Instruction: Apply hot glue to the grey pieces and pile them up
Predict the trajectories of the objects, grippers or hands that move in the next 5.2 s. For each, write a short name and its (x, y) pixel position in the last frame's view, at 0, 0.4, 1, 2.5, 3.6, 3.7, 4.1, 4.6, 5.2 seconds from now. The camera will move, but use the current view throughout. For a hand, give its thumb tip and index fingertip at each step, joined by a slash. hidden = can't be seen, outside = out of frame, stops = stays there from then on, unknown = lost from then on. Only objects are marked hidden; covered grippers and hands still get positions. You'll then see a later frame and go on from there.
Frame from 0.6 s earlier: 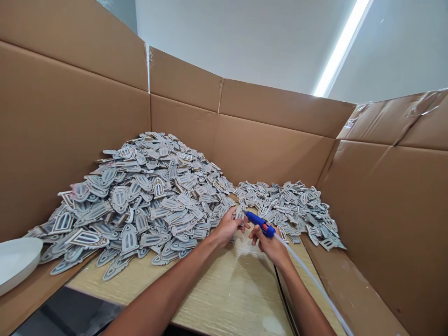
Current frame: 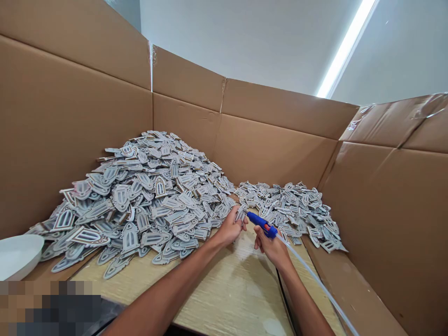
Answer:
blue hot glue gun: (262, 225) (259, 225) (270, 220) (261, 225) (287, 221) (286, 220) (283, 220) (274, 227) (266, 232)
grey arched slotted piece: (242, 214) (240, 212) (238, 216) (239, 221) (230, 208) (200, 163) hidden hidden hidden
grey arched slotted piece: hidden hidden hidden hidden (224, 238) (224, 238) (224, 238) (229, 227) (234, 215)
left hand: (244, 222)/(245, 214) (241, 223)/(244, 214) (239, 219)/(238, 218) (239, 214)/(239, 217) (227, 200)/(226, 203) (213, 172)/(207, 170) (234, 204)/(235, 209) (229, 240)/(233, 240) (233, 203)/(232, 201)
right hand: (254, 224)/(258, 244) (249, 226)/(253, 239) (263, 217)/(260, 233) (254, 224)/(259, 246) (278, 212)/(274, 225) (277, 212)/(273, 226) (274, 213)/(268, 228) (266, 228)/(269, 234) (263, 248)/(263, 248)

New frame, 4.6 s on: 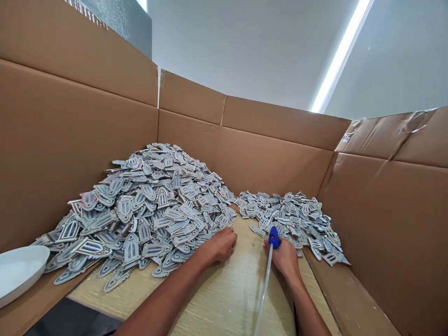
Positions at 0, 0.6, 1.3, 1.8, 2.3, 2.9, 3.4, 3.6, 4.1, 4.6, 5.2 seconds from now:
blue hot glue gun: (274, 238) (266, 243) (260, 279) (266, 234) (271, 231) (282, 231) (286, 232) (284, 233) (284, 233) (285, 232) (275, 235)
grey arched slotted piece: (229, 238) (234, 225) (232, 221) (237, 227) (242, 232) (244, 233) (241, 266) (212, 165) hidden hidden hidden
left hand: (229, 252)/(233, 251) (233, 213)/(232, 211) (233, 220)/(230, 215) (237, 227)/(234, 223) (241, 234)/(240, 228) (245, 237)/(245, 231) (244, 253)/(235, 254) (216, 182)/(215, 185) (233, 208)/(230, 223) (244, 243)/(246, 247) (241, 244)/(243, 248)
right hand: (267, 240)/(270, 246) (263, 261)/(264, 260) (267, 305)/(258, 291) (263, 253)/(264, 250) (255, 240)/(261, 239) (264, 231)/(267, 232) (268, 231)/(271, 232) (267, 231)/(269, 233) (265, 234)/(268, 234) (271, 233)/(274, 238) (267, 238)/(269, 241)

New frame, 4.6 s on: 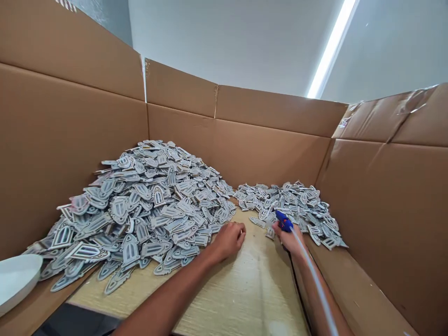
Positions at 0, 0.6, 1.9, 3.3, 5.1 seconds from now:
blue hot glue gun: (284, 221) (275, 225) (277, 225) (261, 224) (262, 223)
grey arched slotted piece: (270, 232) (270, 232) (270, 232) (245, 226) (234, 219)
left hand: (244, 235)/(247, 239) (241, 236)/(243, 241) (240, 237)/(243, 241) (247, 230)/(244, 226) (241, 219)/(237, 214)
right hand: (270, 223)/(273, 228) (267, 228)/(269, 231) (269, 228)/(271, 230) (250, 226)/(252, 228) (255, 223)/(252, 234)

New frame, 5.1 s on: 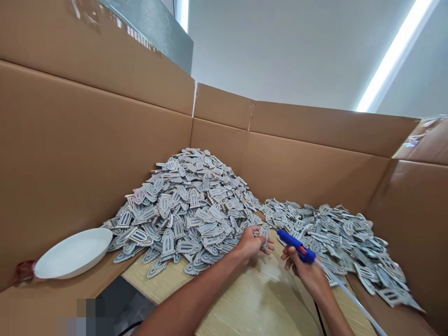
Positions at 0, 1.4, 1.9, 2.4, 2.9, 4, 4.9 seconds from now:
blue hot glue gun: (296, 246) (284, 248) (300, 245) (294, 247) (292, 247) (311, 245) (322, 246)
grey arched slotted piece: (264, 235) (262, 232) (261, 234) (265, 238) (267, 239) (266, 237) (204, 142)
left hand: (271, 237)/(266, 230) (268, 240)/(266, 231) (261, 239)/(262, 237) (267, 233)/(265, 239) (271, 234)/(264, 241) (267, 235)/(264, 241) (257, 194)/(246, 191)
right hand: (288, 245)/(282, 256) (275, 246)/(277, 261) (292, 241)/(289, 256) (289, 246)/(283, 262) (284, 246)/(287, 268) (298, 240)/(296, 253) (313, 237)/(303, 254)

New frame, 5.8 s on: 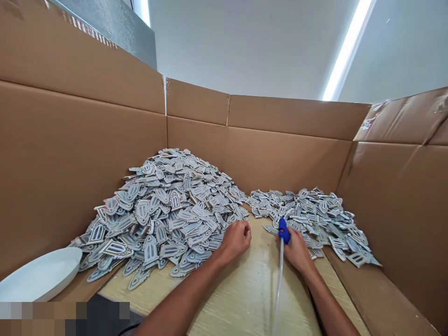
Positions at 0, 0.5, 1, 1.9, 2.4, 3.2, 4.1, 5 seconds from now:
blue hot glue gun: (283, 231) (279, 231) (280, 233) (269, 248) (279, 235) (273, 233) (275, 232) (270, 235)
grey arched slotted piece: (271, 230) (271, 230) (270, 240) (250, 231) (249, 228) (261, 241) (262, 235) (248, 226)
left hand: (248, 232)/(251, 236) (250, 240)/(253, 244) (255, 234)/(254, 245) (249, 226)/(245, 235) (255, 227)/(248, 227) (260, 251)/(264, 248) (266, 244)/(262, 241) (253, 234)/(254, 229)
right hand: (279, 238)/(279, 236) (281, 241)/(277, 239) (275, 249)/(277, 247) (272, 266)/(271, 260) (270, 248)/(272, 248) (266, 238)/(267, 239) (263, 237)/(270, 238) (261, 234)/(264, 249)

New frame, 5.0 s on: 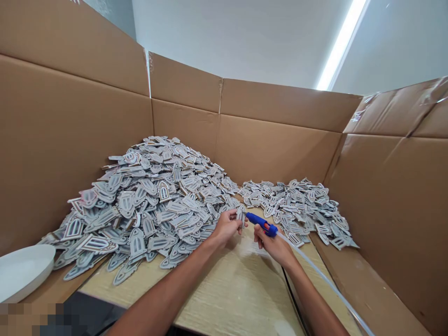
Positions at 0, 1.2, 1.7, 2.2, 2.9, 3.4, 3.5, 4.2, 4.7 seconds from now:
blue hot glue gun: (262, 224) (264, 222) (262, 224) (262, 223) (259, 225) (286, 215) (282, 216) (293, 220) (276, 222)
grey arched slotted piece: (241, 217) (239, 212) (238, 220) (240, 221) (237, 212) (213, 164) (180, 137) hidden hidden
left hand: (245, 224)/(246, 219) (237, 218)/(238, 212) (243, 214)/(239, 218) (245, 214)/(239, 218) (240, 216)/(237, 220) (218, 179)/(214, 182) (215, 173)/(211, 174) (242, 222)/(243, 227) (240, 223)/(243, 223)
right hand: (253, 223)/(256, 238) (254, 222)/(258, 229) (255, 224)/(259, 237) (255, 223)/(263, 240) (252, 224)/(257, 232) (276, 213)/(272, 227) (274, 213)/(271, 228) (288, 225)/(290, 225) (280, 234)/(275, 227)

